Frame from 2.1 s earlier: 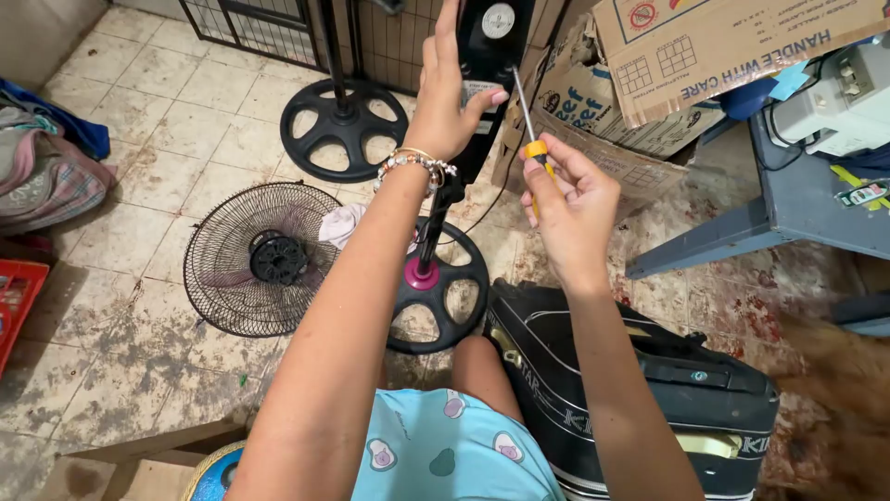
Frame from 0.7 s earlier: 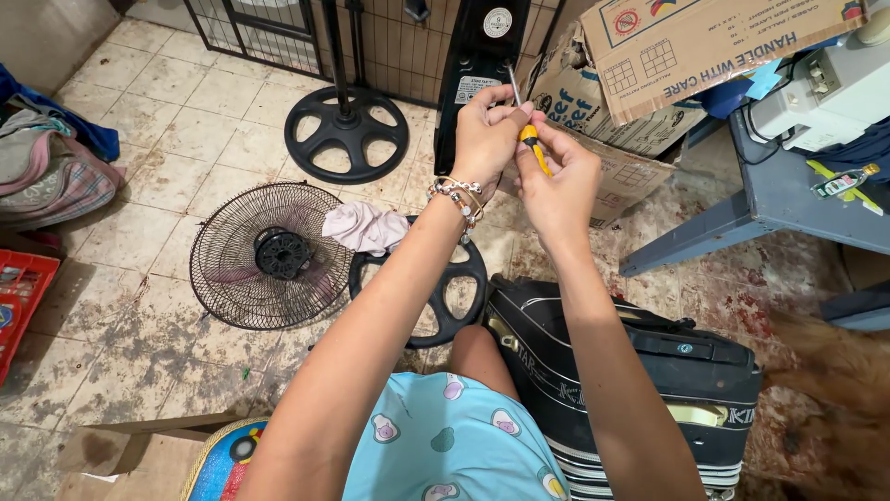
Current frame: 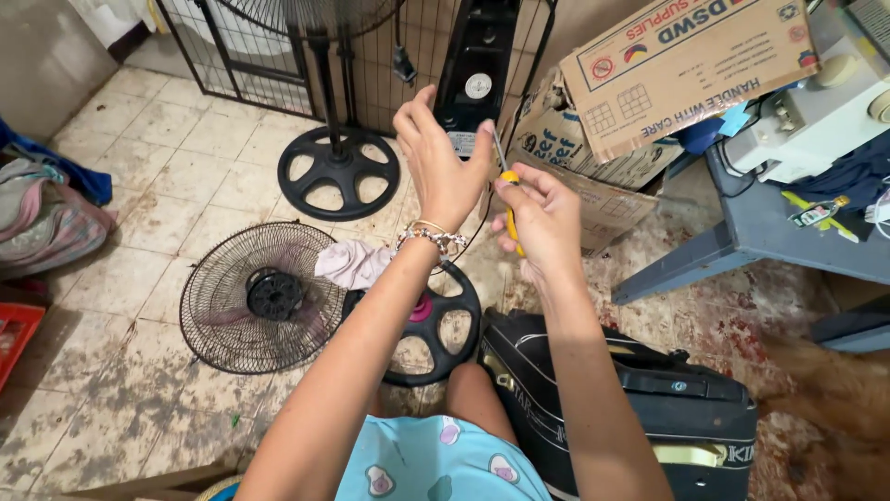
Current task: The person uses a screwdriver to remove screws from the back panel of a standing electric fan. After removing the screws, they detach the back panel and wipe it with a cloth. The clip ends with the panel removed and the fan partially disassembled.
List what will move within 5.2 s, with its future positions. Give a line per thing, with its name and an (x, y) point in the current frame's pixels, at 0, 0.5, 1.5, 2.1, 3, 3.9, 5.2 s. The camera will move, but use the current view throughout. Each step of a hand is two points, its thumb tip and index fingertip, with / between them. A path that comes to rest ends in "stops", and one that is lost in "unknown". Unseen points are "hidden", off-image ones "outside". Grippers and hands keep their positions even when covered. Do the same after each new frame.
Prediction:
yellow and black screwdriver: (509, 181) (506, 185) (517, 162) (532, 183) (510, 144) (527, 178) (522, 187)
left hand: (486, 125)/(429, 88) (470, 83)/(450, 58) (467, 82)/(452, 62) (523, 159)/(528, 180) (511, 151)/(523, 169) (512, 160)/(526, 176) (508, 177)/(519, 183)
right hand: (502, 183)/(510, 169) (511, 174)/(492, 189) (506, 166)/(519, 180) (537, 156)/(517, 162) (516, 194)/(518, 181) (519, 198)/(516, 195) (511, 235)/(541, 190)

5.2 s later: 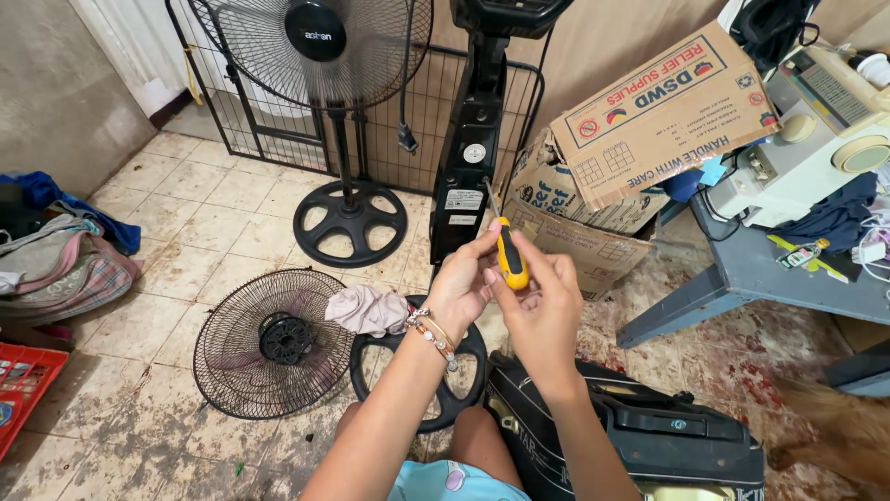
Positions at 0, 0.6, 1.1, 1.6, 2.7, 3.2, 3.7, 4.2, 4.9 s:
left hand: (493, 226)/(504, 230) (503, 225)/(509, 239) (497, 231)/(511, 240) (501, 237)/(507, 248) (500, 236)/(507, 250) (498, 244)/(513, 242) (507, 236)/(512, 253) (499, 245)/(520, 251) (500, 247)/(520, 250)
right hand: (492, 276)/(516, 237) (498, 280)/(512, 247) (505, 276)/(526, 240) (512, 271)/(514, 253) (503, 297)/(509, 263) (507, 287)/(530, 263) (514, 291)/(512, 261) (502, 286)/(520, 260) (506, 286)/(526, 263)

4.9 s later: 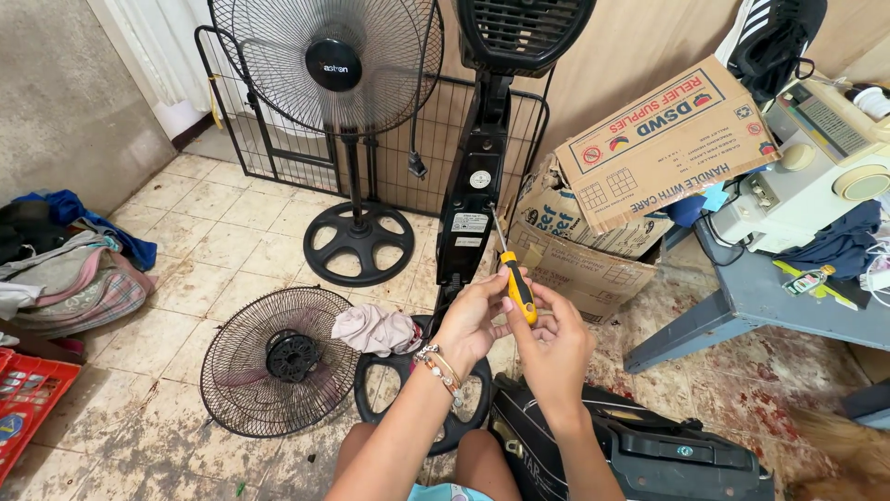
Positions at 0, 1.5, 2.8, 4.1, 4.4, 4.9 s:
yellow and black screwdriver: (509, 264) (509, 269) (499, 274) (502, 328) (531, 369) (577, 453)
small metal screw: (492, 206) (492, 206) (486, 208) (537, 261) (588, 305) (661, 415)
left hand: (504, 268)/(523, 271) (503, 275)/(521, 275) (491, 275)/(510, 275) (494, 327)/(511, 332) (536, 365)/(540, 374) (591, 466)/(585, 468)
right hand: (509, 306)/(528, 284) (528, 301)/(532, 290) (485, 203)/(498, 208) (536, 255)/(542, 263) (584, 302)/(586, 308) (661, 412)/(651, 415)

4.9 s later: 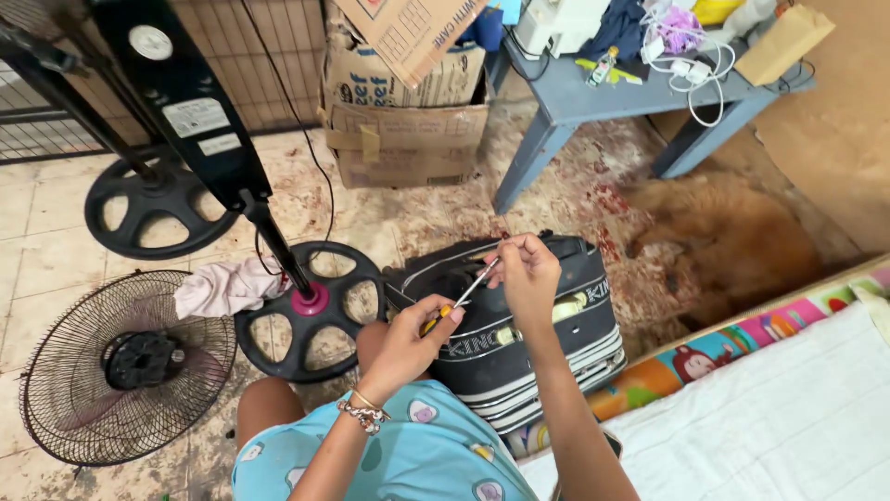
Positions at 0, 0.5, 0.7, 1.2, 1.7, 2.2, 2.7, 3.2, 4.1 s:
yellow and black screwdriver: (448, 310) (452, 338) (444, 341) (431, 348) (414, 337) (372, 306) (270, 177) (262, 167) (259, 167)
small metal screw: (502, 245) (510, 305) (501, 314) (516, 328) (521, 327) hidden hidden hidden hidden
left hand: (460, 315)/(459, 320) (471, 336)/(459, 348) (463, 335)/(451, 350) (449, 346)/(440, 357) (426, 331)/(430, 339) (352, 284)/(373, 286) (247, 152)/(271, 145) (241, 145)/(267, 137) (239, 146)/(267, 137)
right hand: (507, 243)/(500, 249) (515, 310)/(510, 303) (509, 323)/(505, 312) (523, 331)/(516, 323) (526, 327)/(521, 318) (393, 313)/(383, 300) (276, 195)/(275, 216) (266, 189)/(267, 208) (264, 190)/(262, 204)

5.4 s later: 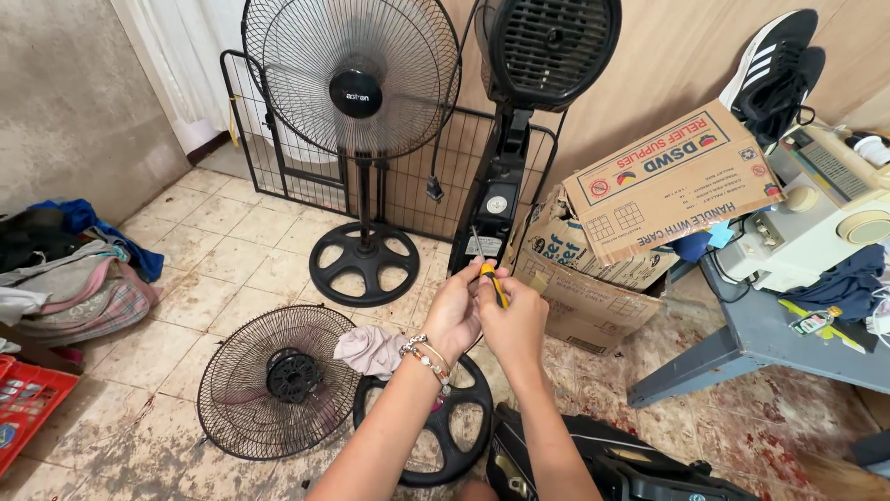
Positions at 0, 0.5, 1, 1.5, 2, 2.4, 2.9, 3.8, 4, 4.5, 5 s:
left hand: (477, 258)/(488, 265) (462, 248)/(449, 219) (503, 241)/(466, 190) (499, 247)/(463, 199) (469, 234)/(459, 216) (485, 241)/(486, 258) (485, 247)/(490, 264) (481, 253)/(489, 262) (484, 253)/(492, 264) (491, 264)/(494, 285) (481, 263)/(493, 273)
right hand: (486, 278)/(488, 286) (491, 269)/(499, 276) (490, 268)/(496, 278) (479, 279)/(491, 285) (489, 287)/(496, 261) (480, 293)/(493, 265) (486, 296)/(498, 274) (475, 293)/(503, 278) (490, 289)/(484, 296) (478, 311)/(491, 280) (472, 301)/(495, 273)

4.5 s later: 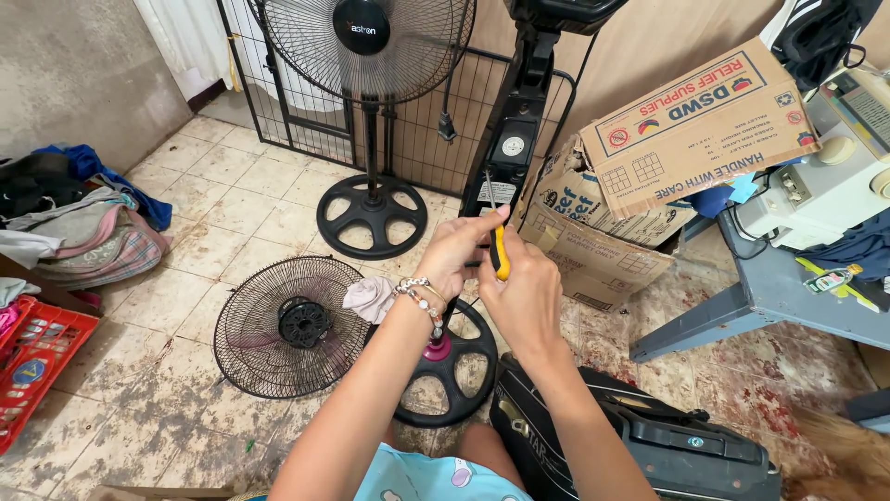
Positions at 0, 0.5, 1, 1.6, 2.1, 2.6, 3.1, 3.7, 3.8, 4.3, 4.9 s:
right hand: (488, 256)/(502, 224) (483, 243)/(507, 215) (500, 252)/(509, 233) (497, 266)/(529, 238) (512, 261)/(518, 212) (512, 241)/(504, 234) (484, 263)/(515, 220) (499, 260)/(517, 233) (499, 264)/(506, 235) (507, 256)/(518, 244) (492, 267)/(508, 233)

